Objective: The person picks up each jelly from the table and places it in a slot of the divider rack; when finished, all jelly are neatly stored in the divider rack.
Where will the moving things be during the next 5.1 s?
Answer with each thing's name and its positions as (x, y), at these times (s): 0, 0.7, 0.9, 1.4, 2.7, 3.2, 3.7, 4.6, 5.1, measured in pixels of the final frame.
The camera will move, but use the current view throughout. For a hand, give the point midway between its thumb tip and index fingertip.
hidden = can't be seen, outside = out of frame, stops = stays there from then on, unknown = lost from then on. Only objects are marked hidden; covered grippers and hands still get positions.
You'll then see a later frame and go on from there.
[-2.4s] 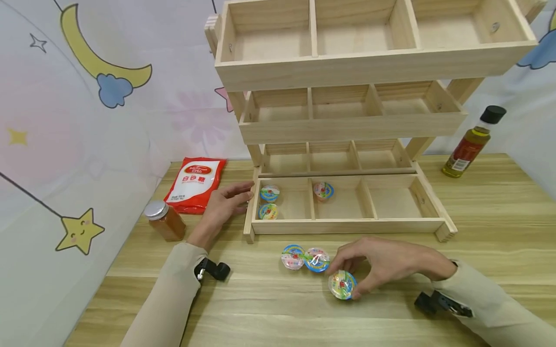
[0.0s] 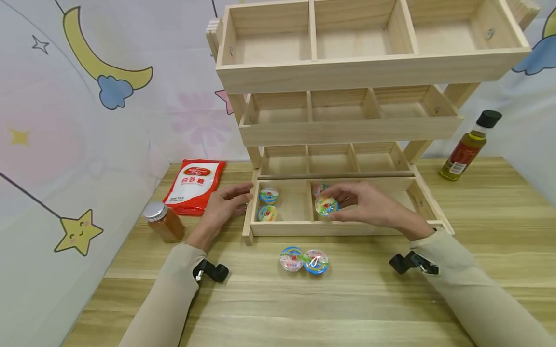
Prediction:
right hand: (320, 207) (318, 205) (318, 205) (318, 206) (320, 210) (320, 206) (310, 233) (308, 252) (308, 259)

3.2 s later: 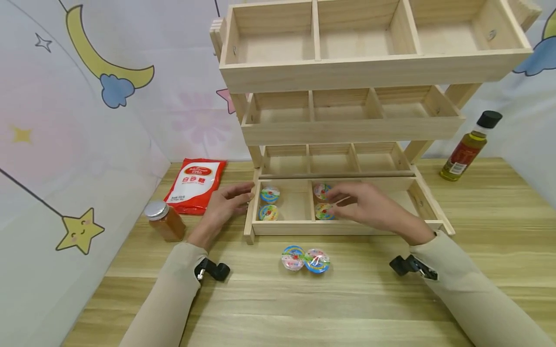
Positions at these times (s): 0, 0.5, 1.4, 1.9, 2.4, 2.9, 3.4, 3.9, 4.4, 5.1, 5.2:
pink jelly cup: (317, 261) (317, 261) (317, 261) (317, 261) (317, 262) (317, 260) (317, 255) (324, 238) (340, 209) (360, 185) (362, 184)
right hand: (321, 205) (312, 232) (309, 251) (310, 259) (311, 262) (311, 261) (312, 255) (319, 239) (336, 210) (354, 186) (356, 185)

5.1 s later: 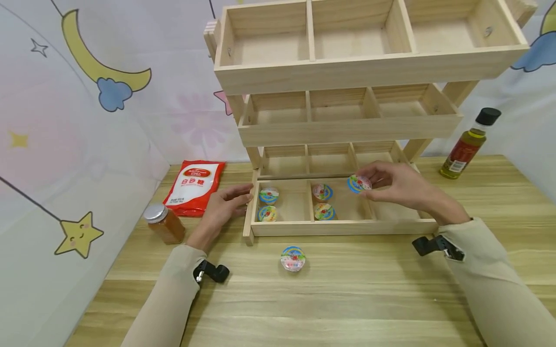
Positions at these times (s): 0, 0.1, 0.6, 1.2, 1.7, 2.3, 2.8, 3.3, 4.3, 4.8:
pink jelly cup: (359, 184) (361, 183) (371, 181) (376, 185) (376, 189) stops
right hand: (353, 186) (354, 185) (365, 183) (371, 185) (371, 190) (369, 192) (368, 191) (376, 186) (337, 202) (301, 225)

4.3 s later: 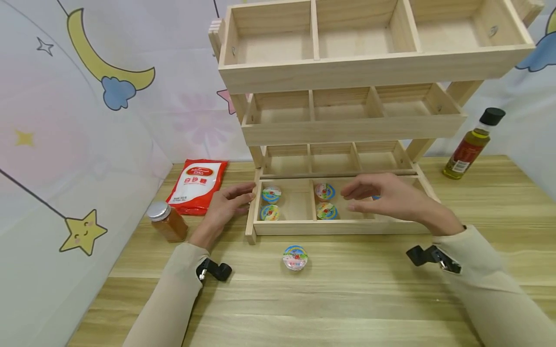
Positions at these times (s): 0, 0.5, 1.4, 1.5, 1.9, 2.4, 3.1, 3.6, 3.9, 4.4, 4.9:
pink jelly cup: (295, 257) (295, 257) (295, 257) (295, 257) (295, 257) (295, 258) (295, 258) (296, 256) (304, 246) (333, 224) (352, 214)
right hand: (339, 201) (303, 224) (286, 246) (286, 247) (285, 253) (285, 258) (287, 261) (287, 258) (294, 247) (322, 223) (340, 214)

